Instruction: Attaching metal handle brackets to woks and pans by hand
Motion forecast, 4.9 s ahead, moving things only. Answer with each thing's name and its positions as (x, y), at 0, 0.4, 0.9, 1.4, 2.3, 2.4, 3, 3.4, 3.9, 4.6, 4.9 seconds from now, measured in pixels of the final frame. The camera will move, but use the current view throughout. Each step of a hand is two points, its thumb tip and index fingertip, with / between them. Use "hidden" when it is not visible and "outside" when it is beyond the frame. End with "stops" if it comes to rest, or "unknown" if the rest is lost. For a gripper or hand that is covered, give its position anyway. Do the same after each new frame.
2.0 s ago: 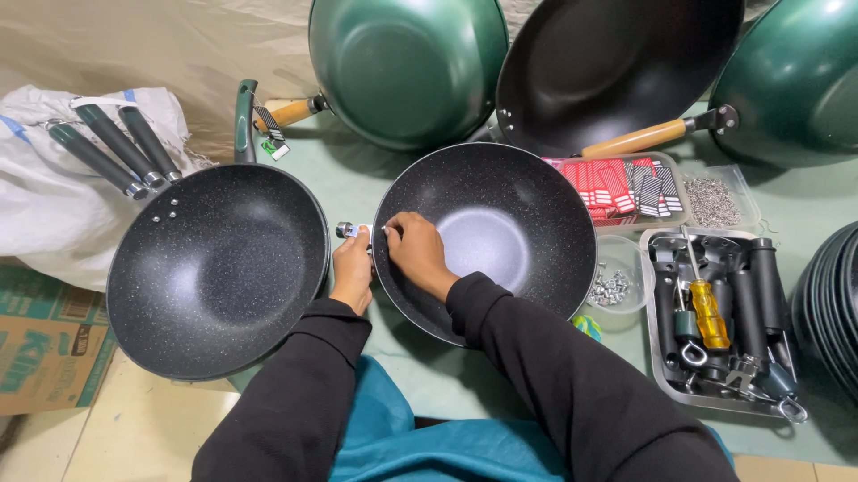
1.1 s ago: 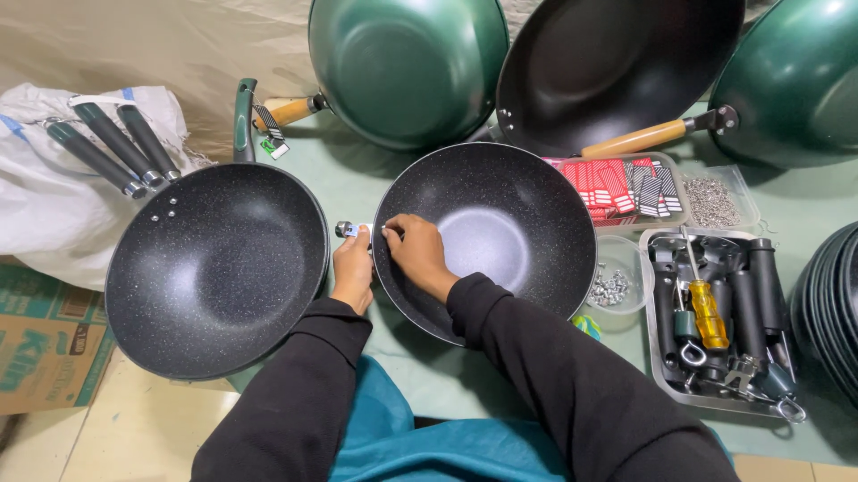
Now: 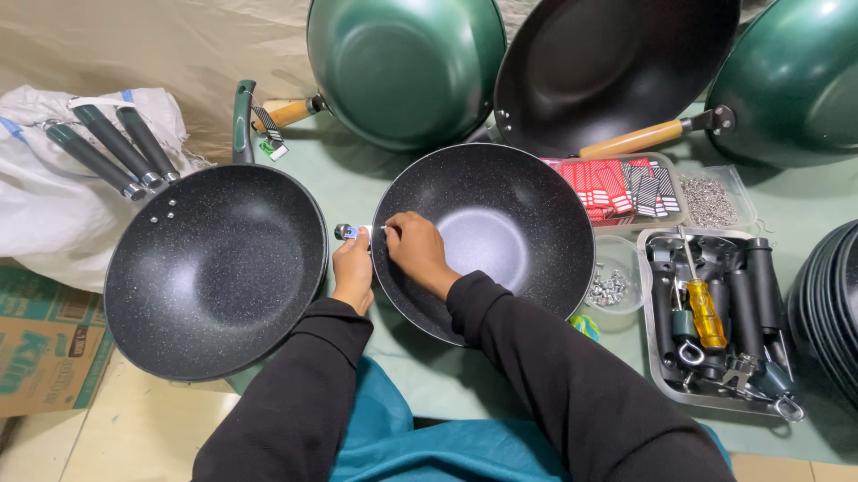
green wok with black speckled interior: (483, 245) (483, 245) (483, 246) (484, 244) (484, 245) (484, 245) (483, 245) (482, 244) (481, 241) (471, 238) (464, 236)
chrome handle bracket: (349, 233) (349, 233) (349, 233) (350, 232) (350, 232) (350, 232) (350, 233) (349, 233) (349, 221) (337, 208) (329, 200)
left hand: (366, 226)/(373, 241) (366, 226)/(374, 240) (368, 225)/(375, 240) (366, 228)/(374, 239) (366, 228)/(375, 235) (366, 228)/(373, 238) (367, 228)/(375, 237) (367, 227)/(375, 242) (366, 219)/(373, 238) (357, 208)/(369, 233) (346, 201)/(363, 236)
right hand: (389, 229)/(389, 226) (386, 230)/(386, 227) (385, 230)/(383, 227) (385, 233)/(386, 229) (386, 230)/(386, 225) (385, 231)/(385, 227) (383, 243)/(380, 232) (373, 248)/(383, 227) (370, 278)/(384, 221) (364, 264)/(377, 212) (372, 256)/(371, 205)

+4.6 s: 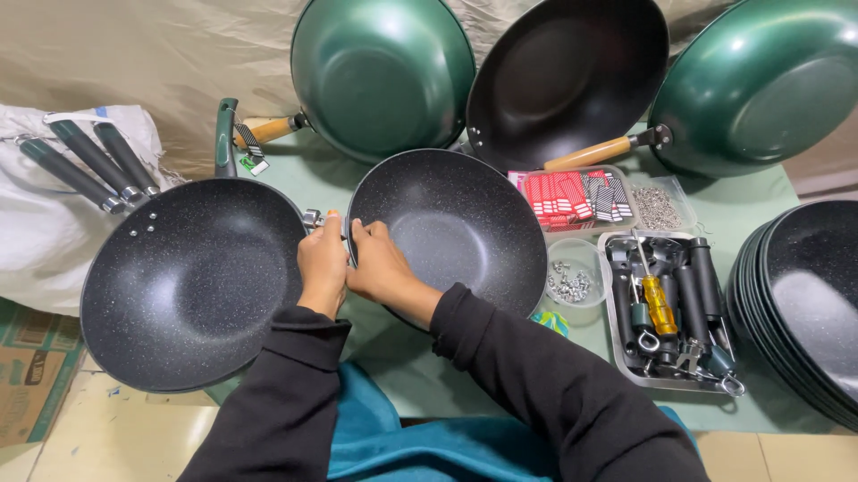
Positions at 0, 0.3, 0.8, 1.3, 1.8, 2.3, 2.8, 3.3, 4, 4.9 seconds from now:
green wok with black speckled interior: (446, 245) (440, 242) (440, 232) (427, 225) (474, 230) (497, 237) (465, 249) (447, 258) stops
chrome handle bracket: (318, 220) (311, 211) (313, 199) (414, 157) (547, 177) (585, 193) (558, 217) (542, 228) (542, 230) (549, 230)
left hand: (337, 219)/(349, 243) (327, 211)/(344, 245) (325, 201)/(345, 237) (387, 186)/(407, 168) (521, 184)/(524, 172) (519, 185)/(554, 170) (535, 173)/(549, 149) (523, 207)/(531, 201) (537, 212)/(540, 211) (530, 218)/(522, 217)
right hand: (346, 271)/(357, 222) (354, 263)/(352, 215) (362, 251)/(355, 202) (412, 217)/(408, 165) (532, 215)/(535, 186) (562, 201)/(569, 202) (539, 223)/(534, 225) (524, 238)/(516, 232) stops

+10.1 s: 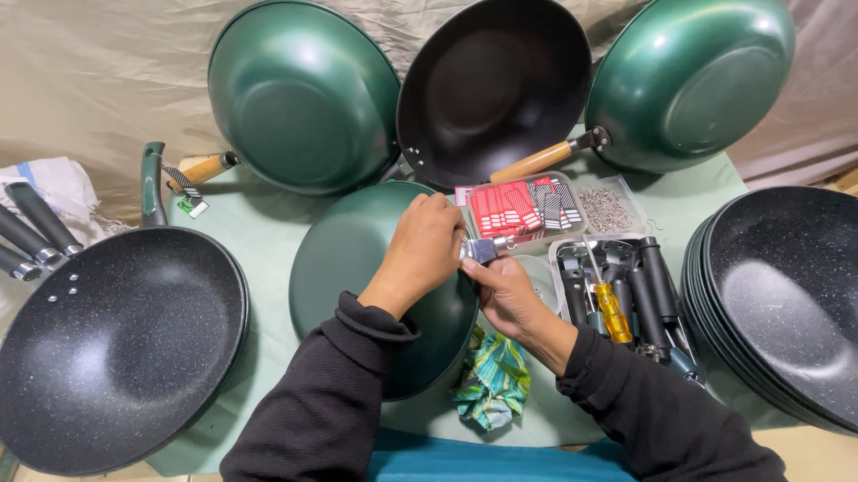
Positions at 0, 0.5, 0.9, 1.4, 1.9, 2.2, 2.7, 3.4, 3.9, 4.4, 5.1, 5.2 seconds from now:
left hand: (459, 233)/(456, 232) (463, 238)/(458, 234) (466, 231)/(460, 228) (470, 230)/(465, 223) (465, 221)/(462, 219) (468, 224)/(465, 222) (473, 226)/(467, 216) (470, 224)/(467, 221) (473, 229)/(468, 218) (473, 228)/(468, 224) (471, 224)/(469, 214) (470, 227)/(469, 222)

